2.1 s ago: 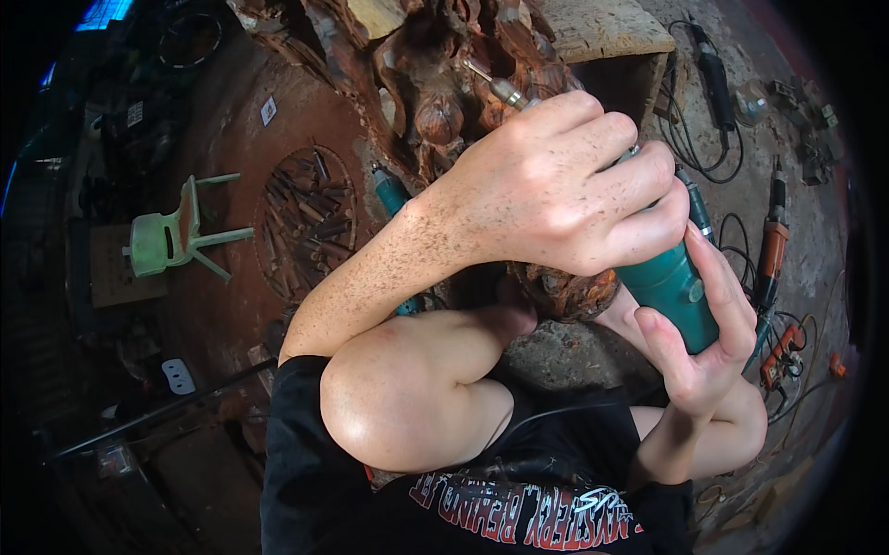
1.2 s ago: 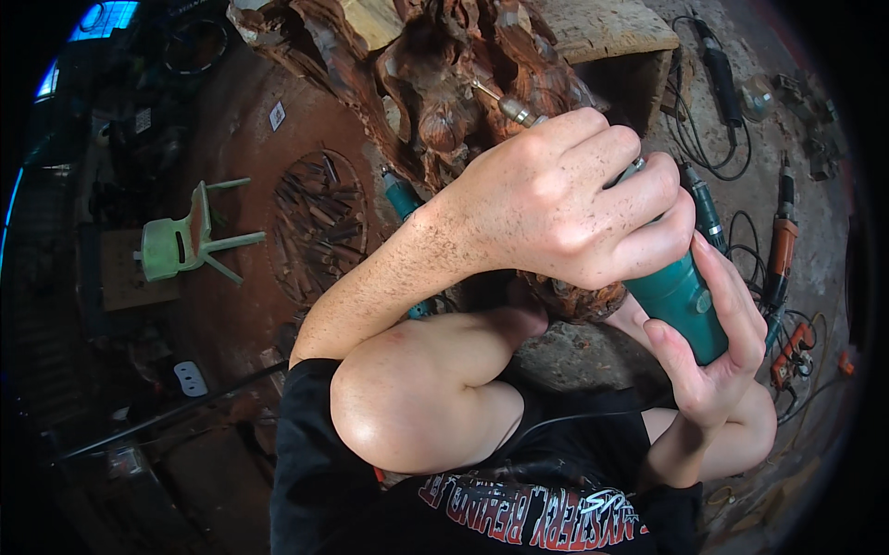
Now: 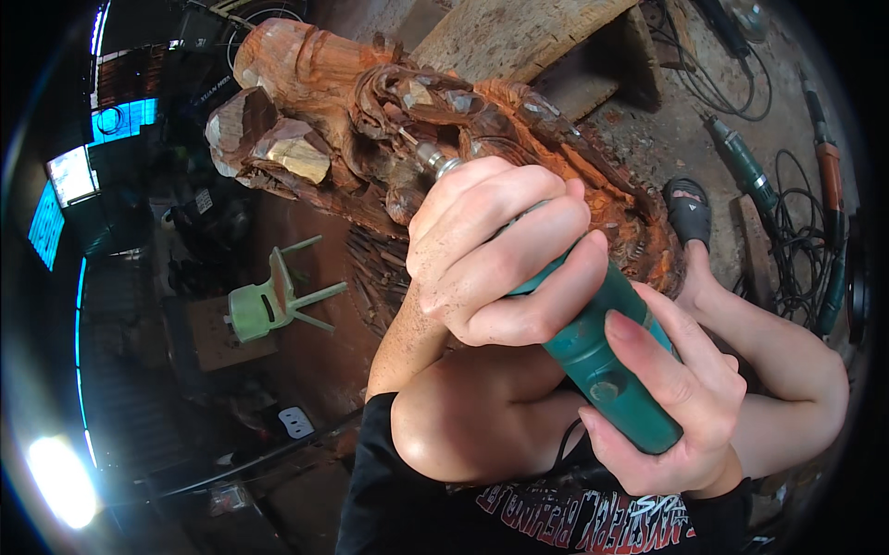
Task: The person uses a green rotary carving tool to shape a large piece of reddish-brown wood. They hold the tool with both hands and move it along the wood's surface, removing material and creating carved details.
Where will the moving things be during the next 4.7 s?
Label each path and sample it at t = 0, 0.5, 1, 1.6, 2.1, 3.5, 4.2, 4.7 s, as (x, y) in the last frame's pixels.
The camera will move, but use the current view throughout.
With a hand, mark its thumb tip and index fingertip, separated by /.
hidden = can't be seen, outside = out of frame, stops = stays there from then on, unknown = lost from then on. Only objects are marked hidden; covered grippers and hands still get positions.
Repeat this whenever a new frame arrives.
green rotary carving tool: (572, 311) (575, 299) (582, 295) (578, 289) (576, 288) (567, 302) (564, 281) (560, 270)
left hand: (585, 220)/(603, 237) (583, 201)/(602, 223) (585, 210)/(605, 219) (582, 219)/(595, 217) (572, 187)/(588, 215) (566, 184)/(576, 228) (565, 172)/(583, 199) (563, 170)/(576, 190)
right hand: (597, 403)/(594, 325) (596, 416)/(601, 315) (621, 383)/(611, 298) (607, 419)/(617, 295) (611, 407)/(612, 292) (591, 402)/(591, 312) (596, 386)/(603, 275) (601, 384)/(602, 267)

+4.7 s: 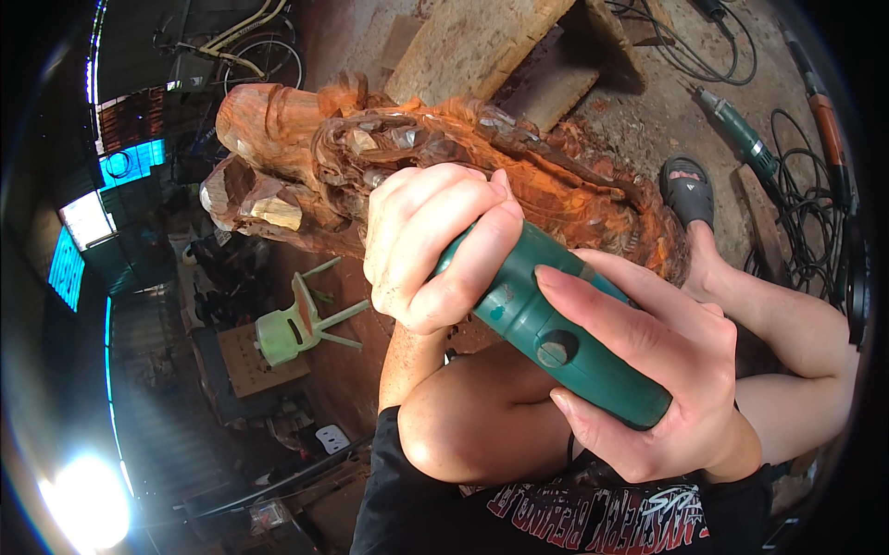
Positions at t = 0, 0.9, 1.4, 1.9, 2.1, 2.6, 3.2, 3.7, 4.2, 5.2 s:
green rotary carving tool: (517, 280) (511, 270) (517, 277) (517, 282) (517, 297) (531, 310) (525, 304) (522, 302) (509, 300) (475, 287)
left hand: (521, 179)/(519, 202) (524, 216)/(506, 188) (523, 239)/(517, 202) (519, 238)/(517, 213) (530, 254)/(526, 227) (534, 266)/(536, 245) (530, 259)/(532, 237) (528, 261)/(531, 236) (525, 206)/(520, 223) (498, 257)/(494, 221)
right hand: (577, 386)/(547, 275) (574, 391)/(551, 261) (570, 392)/(557, 268) (566, 408)/(561, 275) (556, 407)/(553, 296) (557, 402)/(561, 304) (553, 396)/(561, 298) (553, 399)/(553, 299) (543, 400)/(548, 294) (510, 409)/(523, 287)

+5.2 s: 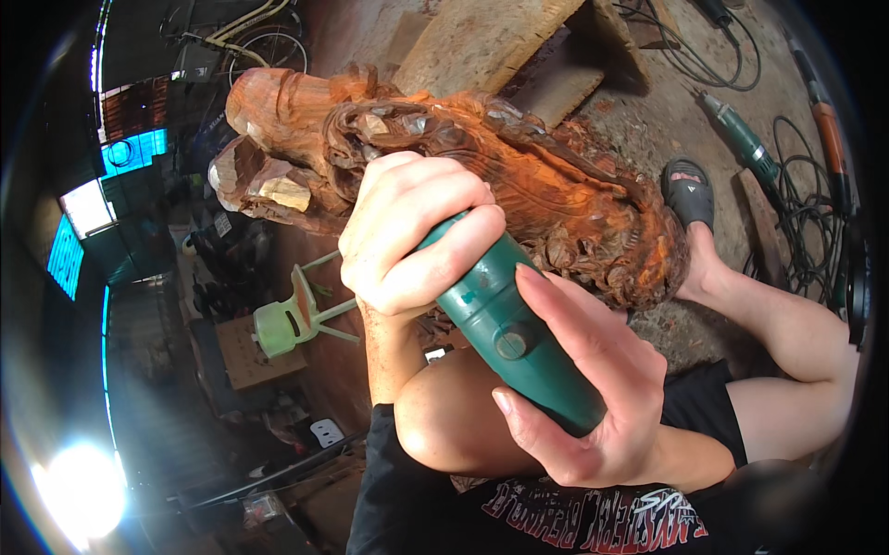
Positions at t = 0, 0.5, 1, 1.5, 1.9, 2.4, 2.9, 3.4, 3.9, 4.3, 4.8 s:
green rotary carving tool: (478, 275) (493, 285) (510, 290) (508, 289) (507, 291) (508, 292) (533, 290) (551, 270) (548, 261) stops
left hand: (501, 247)/(498, 210) (502, 259)/(509, 218) (511, 258)/(521, 223) stops
right hand: (510, 399)/(526, 274) (524, 395)/(535, 281) (539, 383)/(541, 281) (544, 383)/(543, 278) (536, 384)/(539, 281) (534, 388)/(538, 283) (574, 393)/(571, 278) (611, 373)/(586, 253) (614, 365)/(584, 243) (616, 372)/(589, 243) (612, 375)/(583, 243)

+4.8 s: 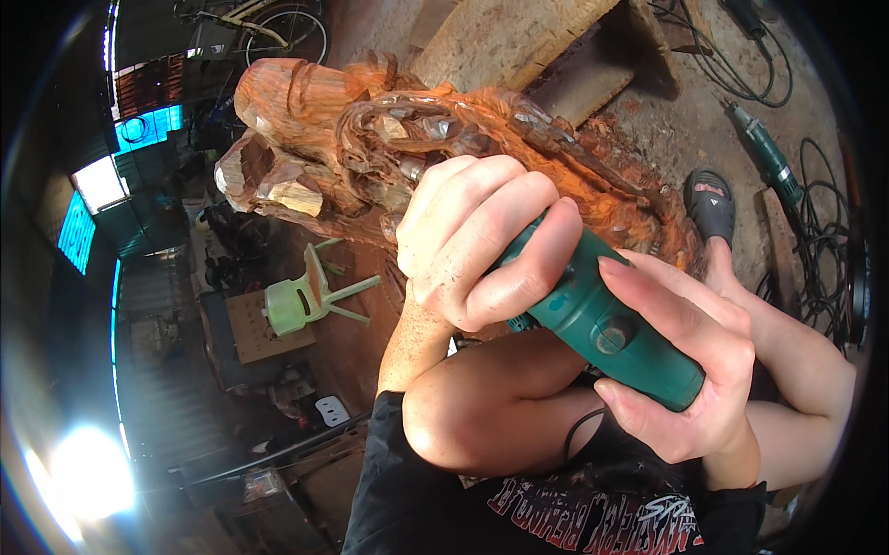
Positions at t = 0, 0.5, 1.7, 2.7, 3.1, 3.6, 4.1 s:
green rotary carving tool: (568, 282) (575, 278) (585, 298) (546, 280) (531, 272) (530, 284) (523, 284)
right hand: (618, 400)/(606, 270) (622, 414)/(616, 274) (619, 402)/(622, 296) (597, 397)/(588, 276) (582, 392)/(572, 271) (574, 394)/(573, 289) (559, 404)/(568, 283)

